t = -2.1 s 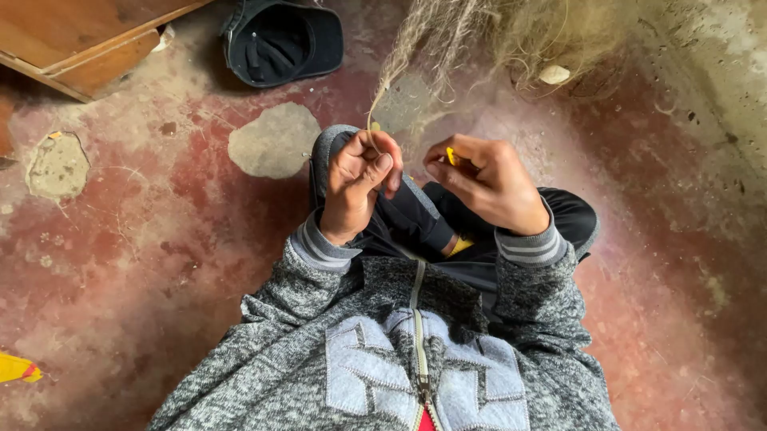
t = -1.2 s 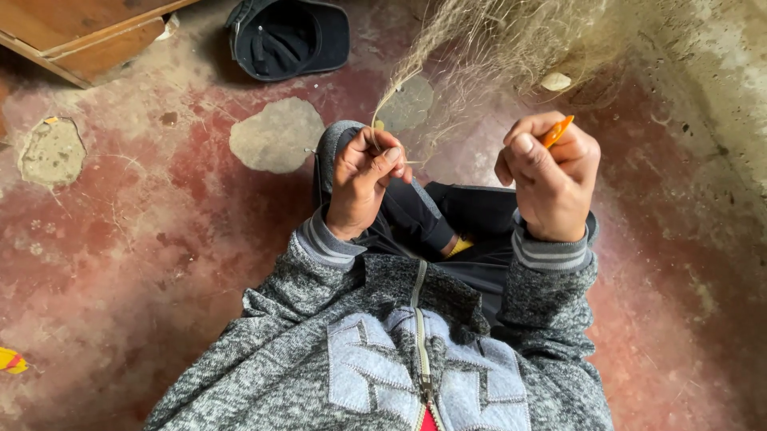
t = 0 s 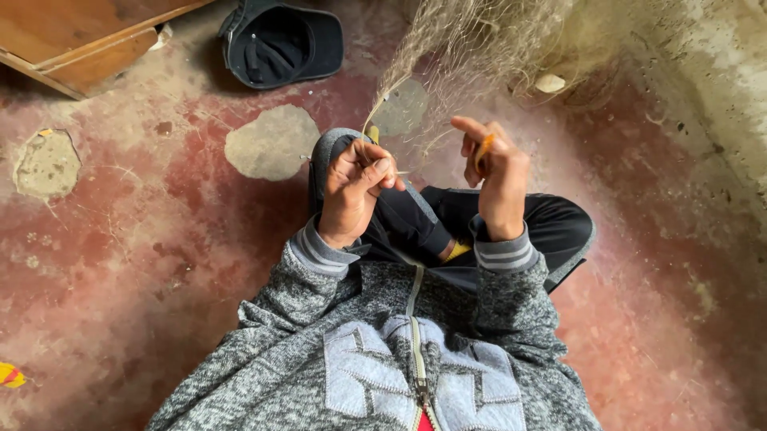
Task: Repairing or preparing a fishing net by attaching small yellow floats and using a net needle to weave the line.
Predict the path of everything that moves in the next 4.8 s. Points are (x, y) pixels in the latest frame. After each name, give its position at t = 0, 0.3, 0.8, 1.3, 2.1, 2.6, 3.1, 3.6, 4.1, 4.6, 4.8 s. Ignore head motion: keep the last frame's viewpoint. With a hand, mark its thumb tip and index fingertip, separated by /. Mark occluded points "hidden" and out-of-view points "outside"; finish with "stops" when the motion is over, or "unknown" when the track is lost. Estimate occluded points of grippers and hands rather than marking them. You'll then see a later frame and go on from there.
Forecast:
yellow-orange net needle: (482, 150) (447, 128) (449, 114) (421, 190) (440, 208) (381, 277) (468, 150) (459, 161) (496, 268) (467, 230) (488, 231)
beige fishing net: (455, 42) (459, 39) (466, 34) (465, 40) (475, 52) (479, 55) (480, 53) (478, 54) stops
left hand: (385, 163)/(384, 157) (393, 164)/(393, 162) (406, 181)/(404, 177) (398, 172)/(402, 170) (411, 177)/(414, 184) (426, 184)/(427, 186) (416, 179)/(422, 184) (416, 182)/(422, 185) (401, 177)/(411, 183) (405, 182)/(412, 189) (407, 186)/(413, 194)
right hand: (496, 139)/(458, 121) (454, 135)/(443, 137) (458, 125)/(473, 72) (403, 215)/(401, 229) (449, 214)/(436, 209) (388, 273)/(374, 276) (462, 145)/(451, 141) (453, 154)/(465, 141) (502, 269)/(495, 272) (447, 229)/(440, 218) (464, 224)/(456, 217)

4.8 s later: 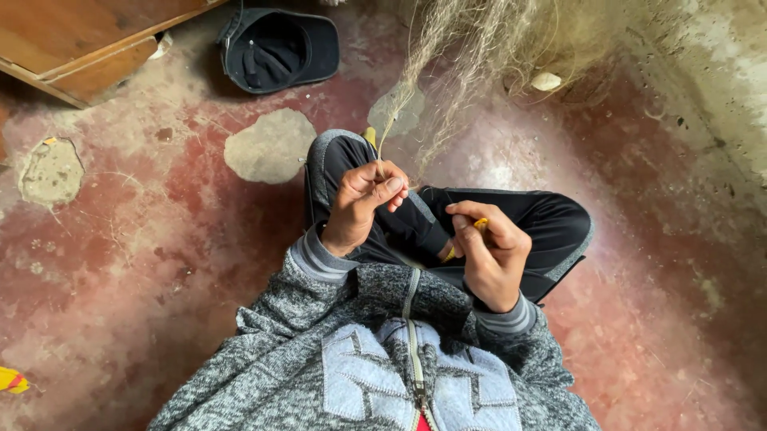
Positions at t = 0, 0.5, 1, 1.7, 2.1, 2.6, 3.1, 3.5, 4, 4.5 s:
yellow-orange net needle: (479, 224) (468, 226) (436, 239) (488, 211) (497, 218) (490, 203) (451, 157) (446, 142) (442, 129) (426, 115)
beige fishing net: (461, 50) (448, 47) (447, 47) (436, 42) (454, 34) (442, 32) (440, 37) (438, 17) (447, 4) (446, 3)
left hand: (398, 181)/(405, 189) (394, 177)/(399, 187) (393, 183)/(396, 195) (403, 158)/(410, 142) (424, 156)/(425, 156) (407, 157)/(412, 144) (401, 140)/(403, 138) (395, 129)/(397, 128) (410, 115)/(412, 116) (406, 118)/(410, 121)
right hand: (455, 217)/(447, 210) (453, 226)/(432, 215) (424, 229)/(410, 225) (471, 202)/(457, 198) (468, 207)/(461, 210) (468, 197)/(459, 197) (437, 145)/(426, 121) (454, 110)/(437, 106) (455, 122)/(434, 122) (434, 110)/(425, 112)

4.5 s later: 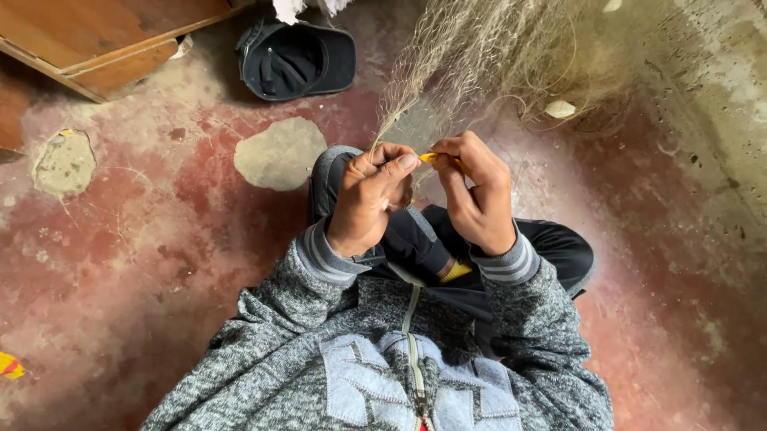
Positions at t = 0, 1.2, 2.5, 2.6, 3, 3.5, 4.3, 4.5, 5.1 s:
yellow-orange net needle: (434, 158) (448, 169) (442, 186) (443, 187) (427, 192) (542, 257) (480, 237) (479, 235) (481, 192)
beige fishing net: (461, 50) (457, 59) (462, 72) (463, 71) (469, 71) (459, 70) (450, 78) (454, 80) (464, 88)
left hand: (414, 157)/(418, 160) (424, 168)/(425, 170) (427, 182)/(428, 185) (427, 187)/(428, 186) (426, 180)/(427, 182) (419, 183)/(423, 181) (418, 193)/(420, 184) (418, 200)/(425, 181) (416, 213)/(433, 180)
right hand: (441, 154)/(433, 154) (463, 163)/(447, 164) (449, 182)/(437, 185) (446, 182)/(435, 182) (434, 184)/(425, 177) (569, 270)/(568, 262) (451, 218)/(445, 216) (450, 217)/(444, 207) (451, 187)/(452, 185)

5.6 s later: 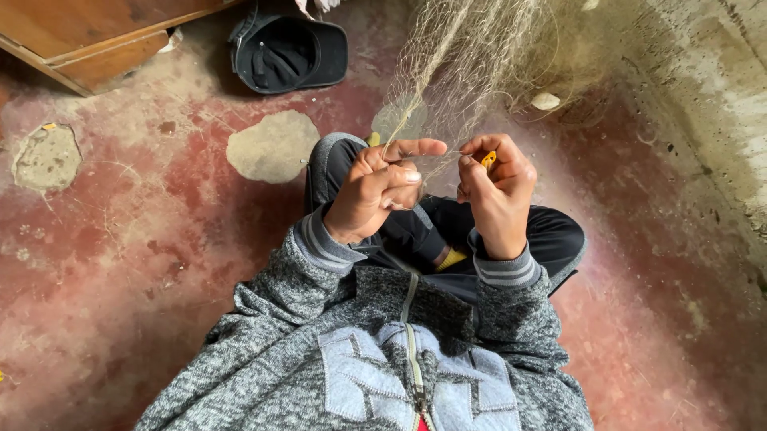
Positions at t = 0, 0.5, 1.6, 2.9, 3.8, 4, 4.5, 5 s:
yellow-orange net needle: (488, 160) (488, 159) (484, 162) (494, 141) (505, 163) (506, 176) (442, 236) (435, 232)
beige fishing net: (470, 57) (473, 45) (471, 38) (447, 39) (456, 48) (452, 47) (454, 52) (449, 61)
left hand: (417, 179)/(439, 145) (413, 148)/(423, 132) (406, 153)/(411, 162) (403, 169)/(385, 189) (401, 165)/(384, 185) (394, 164)/(380, 185) (392, 168)/(384, 187) (391, 171)/(391, 187)
right hand: (465, 157)/(463, 152) (468, 160)/(469, 143) (461, 155)/(457, 142) (464, 109)/(463, 108) (483, 122)/(482, 119) (482, 138)/(483, 134) (418, 208)/(409, 196) (415, 204)/(406, 181)

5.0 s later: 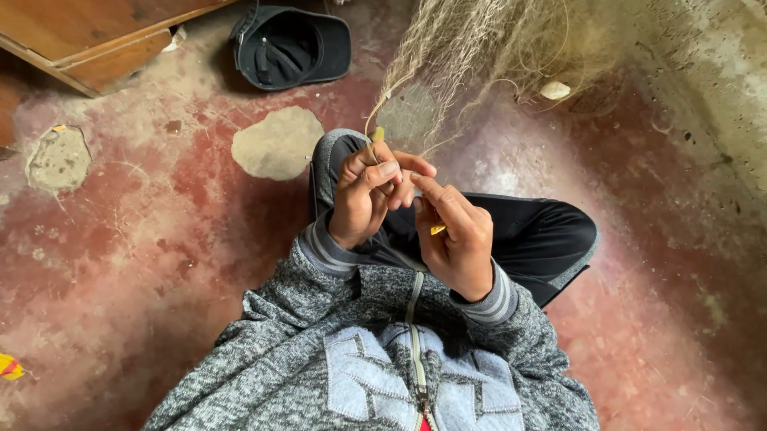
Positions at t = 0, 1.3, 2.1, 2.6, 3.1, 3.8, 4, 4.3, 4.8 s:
yellow-orange net needle: (437, 229) (473, 204) (458, 169) (454, 173) (456, 177) (448, 186) (446, 189) (447, 187) (448, 182)
left hand: (392, 166)/(392, 183) (391, 144)/(412, 148) (398, 116)/(410, 130) (400, 117)/(404, 133) (412, 117)/(412, 138) (410, 140)/(401, 153) (413, 141)/(400, 151) (410, 136)/(399, 148) (394, 123)/(419, 145)
right hand: (416, 199)/(406, 176) (454, 179)/(443, 158) (440, 151)/(433, 133) (437, 155)/(429, 134) (437, 156)/(431, 137) (431, 167)/(425, 143) (429, 170)/(424, 147) (430, 169)/(424, 146) (428, 164)/(424, 140)

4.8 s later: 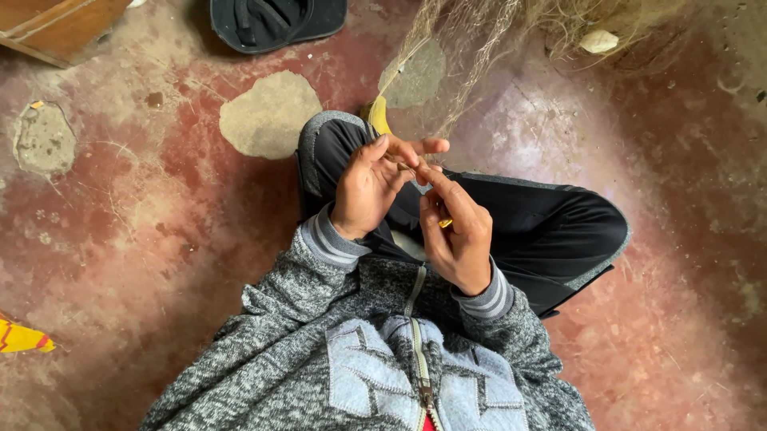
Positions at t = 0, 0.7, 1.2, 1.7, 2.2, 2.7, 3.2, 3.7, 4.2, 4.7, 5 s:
yellow-orange net needle: (445, 221) (444, 226) (445, 225) (447, 223) (438, 232) (436, 231) (436, 235) (438, 237) (436, 242) (435, 245) (433, 248)
left hand: (382, 137)/(413, 166) (378, 146)/(424, 133) (376, 146)/(422, 129) (380, 154)/(419, 130) (374, 149)/(413, 127) (381, 149)/(419, 125) (404, 162)/(417, 148) (404, 162)/(400, 152) (404, 169)/(406, 162) (408, 165)/(420, 150) (406, 168)/(398, 193)
right hand: (421, 196)/(416, 169) (423, 202)/(418, 171) (427, 201)/(423, 170) (429, 198)/(427, 167) (420, 202)/(418, 165) (419, 204)/(417, 169) (419, 209)/(417, 171) (418, 210)/(419, 173) (418, 214)/(419, 177) (417, 218)/(414, 184) (416, 221)/(414, 187)

